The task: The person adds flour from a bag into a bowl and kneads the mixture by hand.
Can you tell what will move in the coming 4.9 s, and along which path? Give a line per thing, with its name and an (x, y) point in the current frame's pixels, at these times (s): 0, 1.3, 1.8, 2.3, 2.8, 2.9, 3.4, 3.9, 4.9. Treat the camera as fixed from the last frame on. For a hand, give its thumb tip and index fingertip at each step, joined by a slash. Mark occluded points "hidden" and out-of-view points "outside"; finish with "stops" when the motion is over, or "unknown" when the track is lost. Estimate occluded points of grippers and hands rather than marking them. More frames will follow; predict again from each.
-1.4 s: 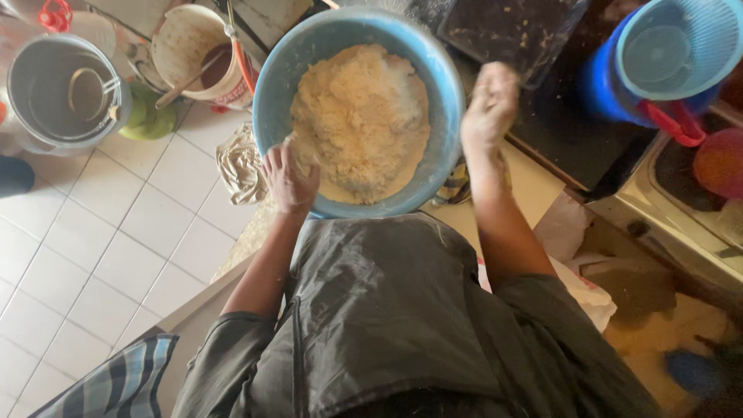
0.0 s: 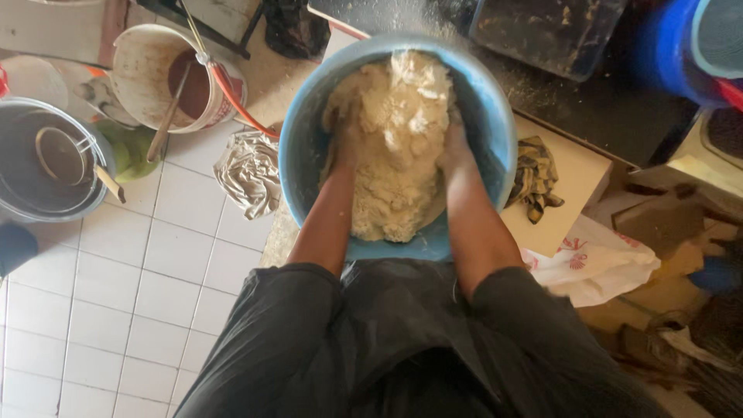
pale floury dough: (392, 146) (390, 172) (391, 183) (392, 169) (394, 158) (392, 160) (395, 175) (397, 168) (397, 156)
left hand: (358, 100)/(345, 106) (350, 138)/(332, 149) (367, 149)/(359, 161) (382, 142)/(369, 143) (384, 106)/(383, 103) (385, 116)/(381, 118) (378, 117)/(361, 122) (371, 137)/(335, 139) (383, 160)/(374, 153)
right hand: (445, 103)/(421, 117) (454, 120)/(439, 130) (419, 150)/(400, 154) (417, 132)/(392, 133) (427, 109)/(402, 116) (423, 117)/(398, 121) (429, 129)/(417, 127) (460, 126)/(443, 131) (419, 145)/(399, 143)

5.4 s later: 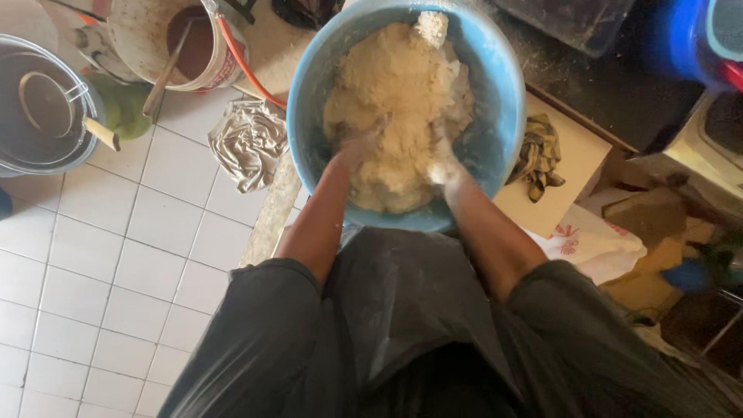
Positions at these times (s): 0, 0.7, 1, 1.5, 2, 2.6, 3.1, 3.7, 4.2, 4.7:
pale floury dough: (397, 116) (399, 108) (407, 105) (404, 105) (403, 117) (391, 114) (392, 94) (386, 113) stops
left hand: (380, 119)/(364, 118) (384, 113)/(372, 111) (362, 112)/(367, 111) (388, 131)/(381, 135) (350, 76)/(325, 76) (371, 98)/(363, 91) (369, 67)/(357, 59) (351, 62)/(330, 64) (333, 80)/(343, 101) (375, 83)/(356, 82)
right hand: (437, 105)/(404, 113) (428, 120)/(396, 122) (463, 142)/(431, 124) (429, 126)/(397, 126) (482, 96)/(461, 94) (433, 88)/(405, 94) (419, 59)/(393, 64) (452, 76)/(433, 77) (436, 81)/(406, 87) (416, 77)/(388, 80)

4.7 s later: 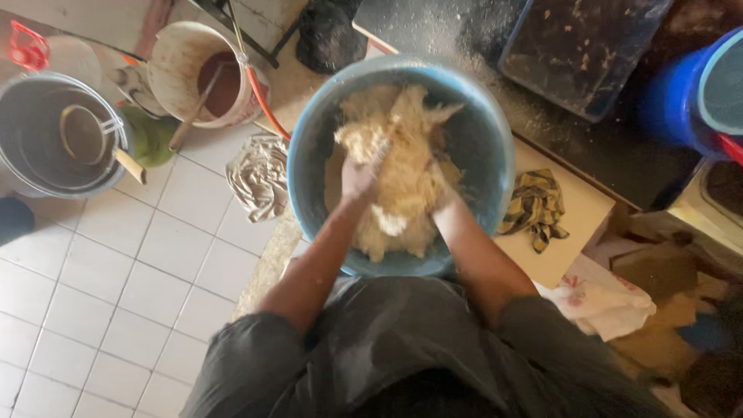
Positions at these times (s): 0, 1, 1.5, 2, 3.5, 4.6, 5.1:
pale floury dough: (394, 170) (393, 175) (394, 185) (396, 169) (413, 154) (402, 145) (402, 145)
left hand: (387, 140)/(369, 137) (357, 140)/(334, 141) (401, 144)/(367, 143) (388, 169)/(371, 169) (412, 190)/(395, 183) (389, 165)/(369, 151) (521, 218)/(515, 179)
right hand: (423, 135)/(397, 136) (443, 147)/(437, 151) (420, 144)/(391, 152) (424, 156)/(395, 162) (453, 163)/(416, 165) (499, 152)/(473, 147) (443, 172)/(446, 145)

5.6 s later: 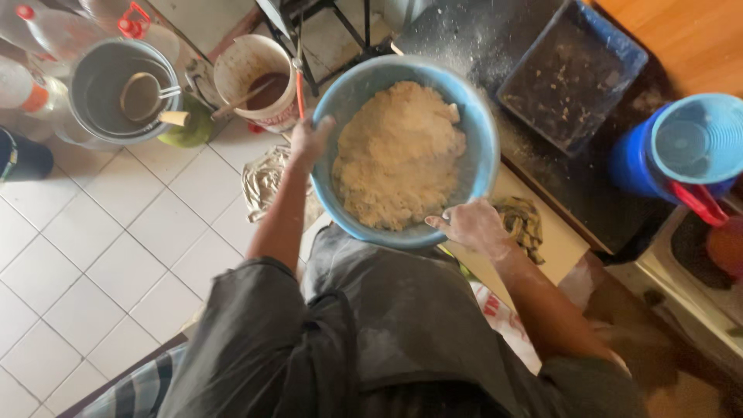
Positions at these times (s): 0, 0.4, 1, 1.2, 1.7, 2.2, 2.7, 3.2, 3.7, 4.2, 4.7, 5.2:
large blue plastic basin: (404, 151) (433, 162) (432, 156) (437, 146) (437, 146) (437, 146) (437, 146) (432, 141) (432, 133) (441, 155) (439, 163) (433, 158)
pale floury dough: (397, 154) (421, 165) stops
left hand: (331, 125)/(316, 117) (358, 175)/(349, 174) (346, 162)/(338, 161) (306, 170)/(297, 166) (272, 215)/(262, 220) (266, 213)/(258, 220) (298, 174)/(293, 179) (318, 166)/(310, 162) (291, 157)/(281, 153) (299, 92)/(279, 82) (297, 79)/(292, 79) (297, 79)/(294, 81)
right hand: (435, 226)/(451, 220) (452, 196)/(449, 199) (463, 183)/(476, 160) (472, 170)/(473, 173) (395, 42)/(397, 48) outside (450, 174)/(454, 155) (447, 204)/(456, 197) (454, 197)/(468, 194) (450, 210)/(463, 216) (444, 212)/(455, 222) (436, 204)/(450, 218)

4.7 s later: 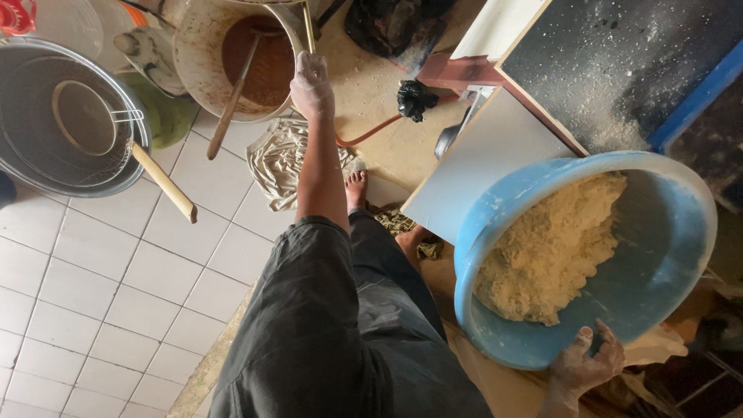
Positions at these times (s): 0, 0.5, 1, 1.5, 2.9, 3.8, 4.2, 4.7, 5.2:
large blue plastic basin: (585, 260) (582, 263) (584, 264) (584, 270) (593, 267) (614, 276) (600, 260) (608, 271) (604, 268)
pale floury dough: (548, 247) (548, 247) (548, 247) (548, 247) (494, 203) (502, 205) (494, 204) (511, 223) (511, 217)
left hand: (322, 59)/(314, 60) (322, 59)/(316, 62) (326, 59)/(280, 51) (421, 186)/(407, 164) (514, 186)/(513, 153) (587, 151)/(580, 122) (509, 182)/(494, 159) (505, 216)/(485, 187) (551, 162)/(536, 130)
right hand: (587, 329)/(594, 326) (583, 329)/(590, 327) (584, 331)/(592, 326) (567, 320)/(584, 318) (579, 180)/(565, 170) (579, 170)/(547, 156) (576, 153)/(551, 141) (624, 176)/(597, 159) (579, 214)/(547, 201)

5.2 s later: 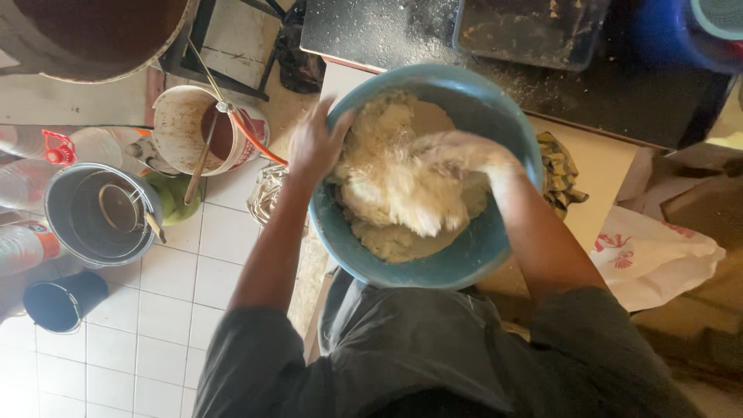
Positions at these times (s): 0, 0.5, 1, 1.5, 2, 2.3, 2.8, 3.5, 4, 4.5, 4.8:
left hand: (349, 114)/(333, 97) (356, 89)/(347, 75) (336, 133)/(330, 125) (323, 175)/(307, 162) (347, 115)/(330, 100) (333, 155)/(327, 147) (329, 176)/(310, 160) (328, 167)/(307, 154) (365, 82)/(351, 60) (345, 91)/(336, 78) (332, 127)/(312, 108)
right hand: (432, 148)/(417, 150) (394, 126)/(385, 126) (397, 113)/(391, 112) (427, 113)/(420, 111) (434, 152)/(421, 152) (397, 117)/(394, 116) (440, 104)/(433, 103) unknown

